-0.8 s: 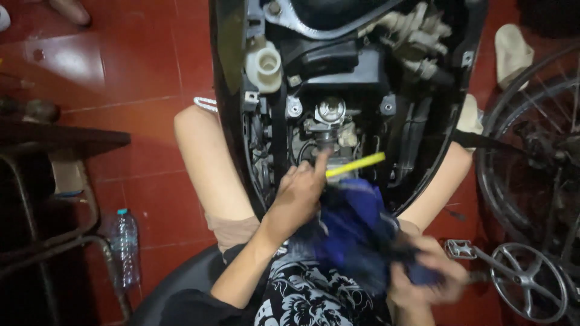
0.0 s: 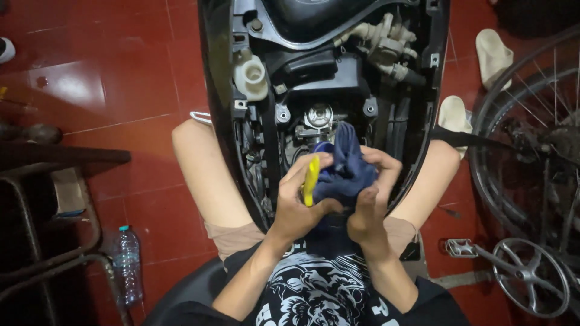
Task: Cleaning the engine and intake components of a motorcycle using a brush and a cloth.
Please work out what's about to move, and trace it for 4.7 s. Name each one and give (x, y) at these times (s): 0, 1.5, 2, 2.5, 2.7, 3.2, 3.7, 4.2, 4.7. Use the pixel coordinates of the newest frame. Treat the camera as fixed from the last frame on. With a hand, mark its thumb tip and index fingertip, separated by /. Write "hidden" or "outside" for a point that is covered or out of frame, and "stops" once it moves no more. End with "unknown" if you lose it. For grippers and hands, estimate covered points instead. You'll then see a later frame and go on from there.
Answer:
yellow-handled brush: (311, 184) (256, 147) (274, 155) (258, 158) (254, 150) (294, 170) (187, 244) (243, 203) (269, 173)
dark blue cloth: (343, 181) (318, 183) (329, 179) (325, 180) (318, 179) (340, 181) (303, 204) (312, 196) (315, 203)
metal screwdriver: hidden hidden hidden (398, 189) (407, 213) hidden hidden hidden (420, 212)
left hand: (348, 209)/(332, 157) (299, 148)/(294, 161) (318, 164)/(311, 165) (304, 155)/(296, 168) (299, 149)/(294, 156) (330, 194)/(311, 165) (243, 209)/(238, 198) (270, 196)/(274, 178) (287, 183)/(299, 161)
right hand: (370, 199)/(361, 162) (354, 221)/(347, 216) (356, 188)/(365, 182) (420, 190)/(408, 191) (445, 192)/(438, 194) (387, 170)/(387, 174) (379, 205)/(362, 194) (364, 182)/(342, 170) (425, 224)/(412, 213)

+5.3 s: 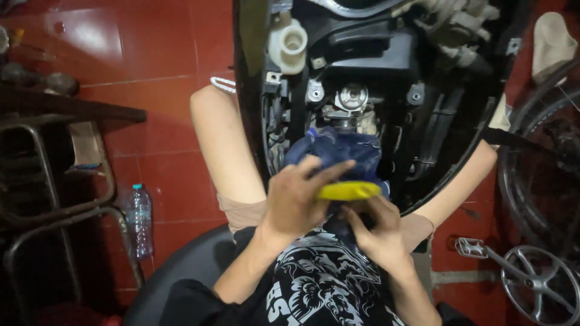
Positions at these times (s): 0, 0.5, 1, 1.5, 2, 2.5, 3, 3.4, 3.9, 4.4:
yellow-handled brush: (341, 191) (399, 273) (355, 186) (372, 237) (328, 216) (308, 196) (344, 237) (280, 232) (307, 158) (327, 139)
dark blue cloth: (337, 163) (339, 179) (351, 159) (349, 166) (362, 179) (355, 174) (343, 184) (351, 175) (350, 168) (340, 168)
left hand: (326, 182)/(348, 158) (377, 231)/(393, 220) (351, 187)/(363, 165) (355, 204)/(373, 192) (359, 204)/(353, 186) (347, 184)/(349, 178) (372, 228)/(378, 212) (338, 193)/(341, 184) (353, 152)/(352, 147) (360, 143)/(354, 131)
right hand: (349, 209)/(350, 206) (370, 208)/(361, 188) (370, 193)/(363, 190) (368, 196)/(368, 191) (373, 201)/(375, 202) (358, 200)/(366, 202) (388, 233)/(402, 181) (368, 224)/(374, 216) (356, 196)/(354, 175) (355, 172)/(365, 158)

